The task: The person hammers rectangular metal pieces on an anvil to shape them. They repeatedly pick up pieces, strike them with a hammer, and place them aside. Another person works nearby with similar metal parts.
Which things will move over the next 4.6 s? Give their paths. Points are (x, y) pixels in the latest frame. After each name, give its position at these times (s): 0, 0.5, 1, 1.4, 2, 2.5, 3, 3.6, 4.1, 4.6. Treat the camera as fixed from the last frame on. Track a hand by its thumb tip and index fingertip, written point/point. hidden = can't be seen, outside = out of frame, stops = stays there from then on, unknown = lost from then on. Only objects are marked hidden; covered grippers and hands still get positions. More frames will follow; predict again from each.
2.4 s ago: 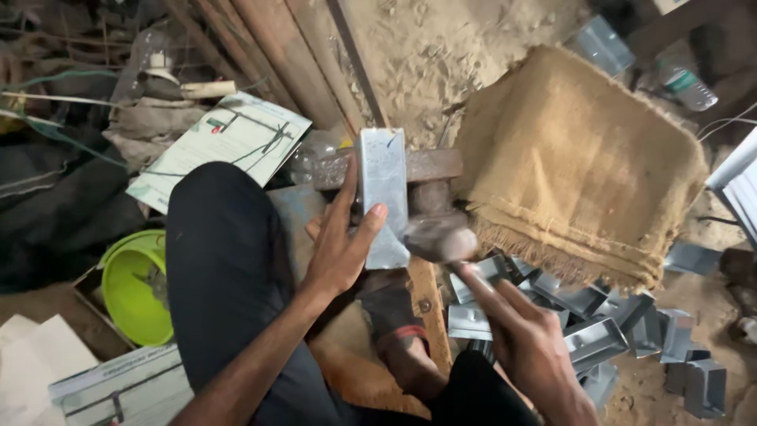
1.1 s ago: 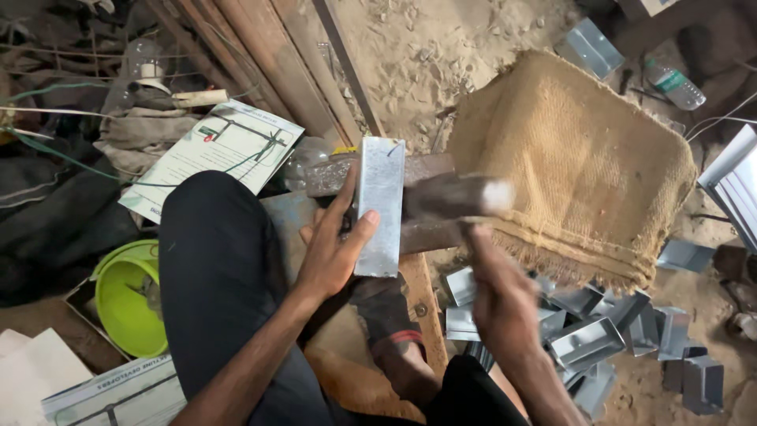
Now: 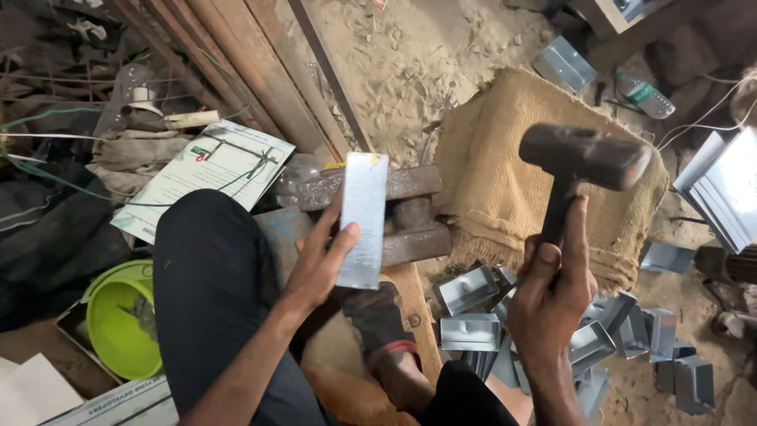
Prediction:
open rectangular sheet-metal box: (363, 220) (343, 220) (354, 220) (359, 215) (365, 220) (369, 218) (360, 212) (360, 219) (344, 215) (342, 219)
steel hammer with dark handle: (572, 175) (522, 234) (525, 232) (530, 231) (503, 225) (458, 193) (506, 225) (508, 229) (531, 229) (531, 229)
left hand: (354, 230)/(345, 188) (285, 215)/(369, 200) (294, 214)/(355, 214) (299, 211)/(353, 212) (361, 229)/(338, 180) (367, 226)/(348, 185) (354, 219)/(346, 183) (336, 216)/(337, 214) (308, 200)/(316, 208) (319, 219)/(324, 193)
right hand: (549, 248)/(582, 207) (520, 275)/(529, 242) (523, 272)/(534, 240) (524, 270)/(537, 239) (499, 279)/(516, 245) (459, 258)/(471, 219) (492, 260)/(509, 233) (498, 265)/(513, 238) (550, 276)/(560, 245) (491, 230)/(540, 196)

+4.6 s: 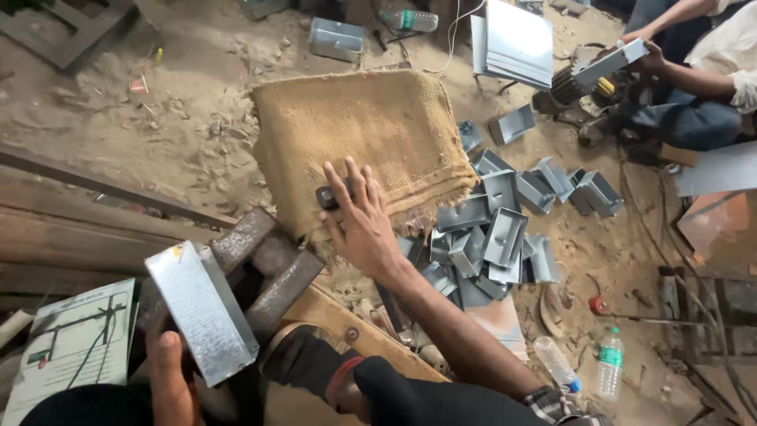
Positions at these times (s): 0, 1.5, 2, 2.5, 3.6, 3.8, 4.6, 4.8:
left hand: (169, 336)/(166, 305) (188, 334)/(182, 313) (178, 322)/(182, 296) (187, 330)/(184, 300) (179, 330)/(186, 304) (176, 325)/(178, 301) (160, 357)/(152, 320) (149, 362)/(143, 341)

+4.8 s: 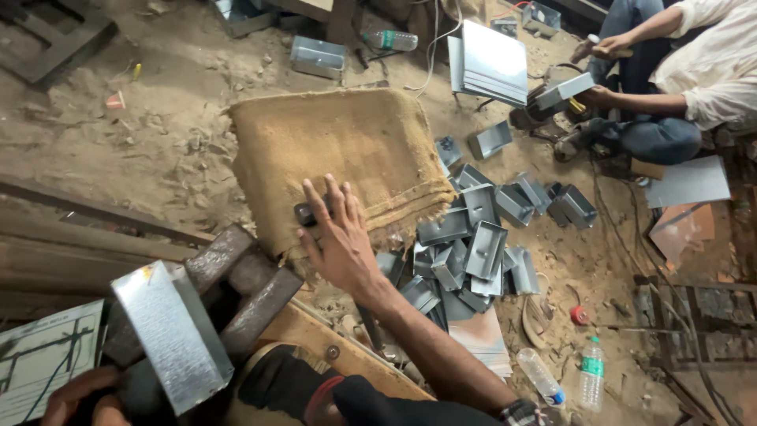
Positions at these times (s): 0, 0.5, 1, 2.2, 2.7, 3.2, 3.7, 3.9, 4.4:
open rectangular sheet-metal box: (172, 336) (172, 336) (154, 323) (158, 325) (161, 329) (161, 326) (157, 332) (155, 336) (149, 344)
steel hammer with dark handle: (306, 218) (304, 212) (292, 254) (282, 283) (222, 273) (212, 225) (338, 224) (338, 220) (336, 234)
left hand: (111, 396)/(104, 374) (109, 388)/(107, 370) (142, 354)/(113, 324) (143, 354)/(118, 326) (148, 354)/(123, 322) (149, 353)/(122, 320) (149, 348)/(130, 314) (147, 346)/(138, 312) (145, 357)/(139, 326)
right hand: (300, 234)/(310, 182) (318, 258)/(318, 221) (306, 285)/(322, 289) (292, 315)/(289, 302) (251, 291)/(256, 262) (237, 261)/(255, 268) (333, 249)/(335, 275) (340, 241)/(343, 271) (322, 276)/(316, 285)

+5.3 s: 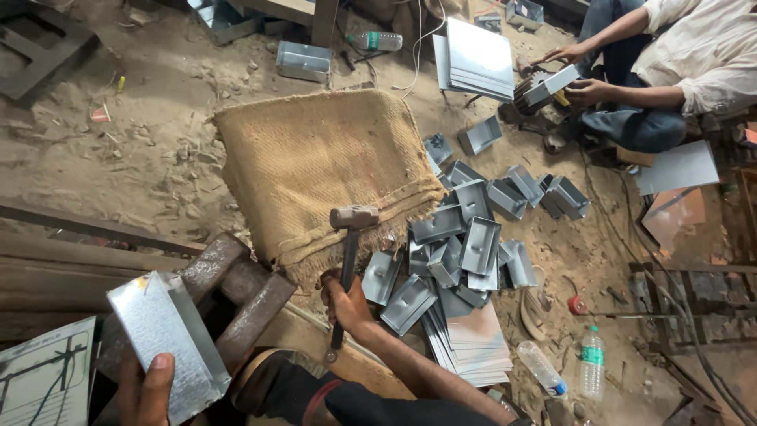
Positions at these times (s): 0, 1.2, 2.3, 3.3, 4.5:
left hand: (174, 378)/(170, 359) (156, 379)/(156, 353) (150, 350)/(153, 331) (153, 336)/(157, 323) (146, 341)/(150, 326)

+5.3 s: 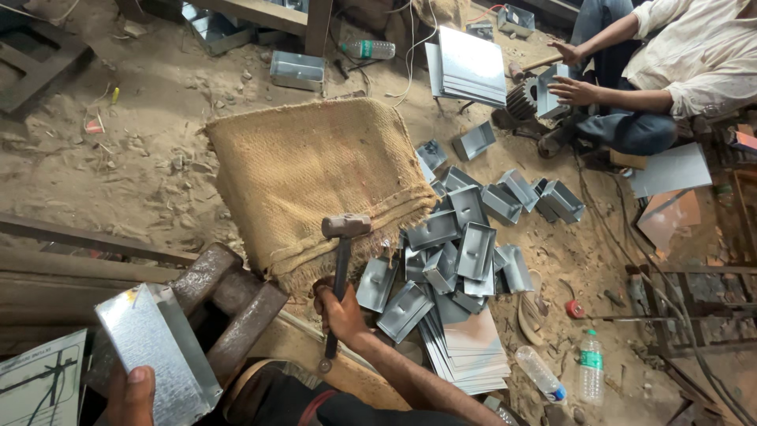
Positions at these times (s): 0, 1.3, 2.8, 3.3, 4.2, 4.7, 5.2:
open rectangular sheet-metal box: (157, 353) (161, 354) (99, 399) (148, 371) (144, 385) (152, 378) (155, 374)
steel hammer with dark handle: (344, 245) (346, 245) (344, 247) (337, 245) (212, 354) (184, 337) (142, 339)
left hand: (140, 355)/(146, 339) (141, 362)/(143, 340) (149, 376)/(118, 365) (212, 377)/(104, 358) (199, 392)/(78, 374) (199, 385)/(82, 370) (203, 386)/(85, 369)
right hand: (321, 286)/(317, 295) (321, 286)/(317, 297) (371, 251)/(339, 276) (351, 289)/(355, 288) (266, 361)/(217, 357) (240, 357)/(185, 346) (208, 361)/(139, 347)

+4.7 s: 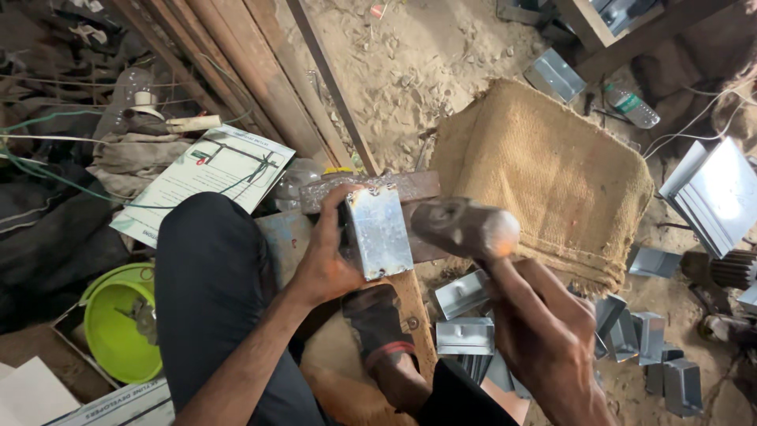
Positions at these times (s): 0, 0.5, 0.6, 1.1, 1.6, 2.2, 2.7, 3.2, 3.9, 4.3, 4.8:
steel hammer with dark handle: (470, 239) (455, 215) (438, 219) (458, 261) (457, 242) (461, 196) (475, 255) (430, 284) (470, 241) (480, 150) (455, 184)
left hand: (391, 265)/(354, 187) (391, 268)/(354, 188) (388, 265)/(354, 186) (387, 255)/(352, 185) (391, 276)/(355, 188) (383, 273)/(356, 189) (389, 275)/(355, 190) (387, 276)/(354, 188) (387, 274)/(356, 187) (372, 275)/(358, 188) (376, 271)/(356, 188)
right hand: (484, 288)/(479, 249) (469, 270)/(463, 222) (472, 281)/(462, 231) (483, 312)/(474, 272) (477, 292)/(469, 248) (474, 249)/(473, 202) (494, 306)/(492, 264) (482, 325)/(468, 297) (479, 274)/(475, 259) (482, 220)/(477, 186) (473, 244)/(467, 197)

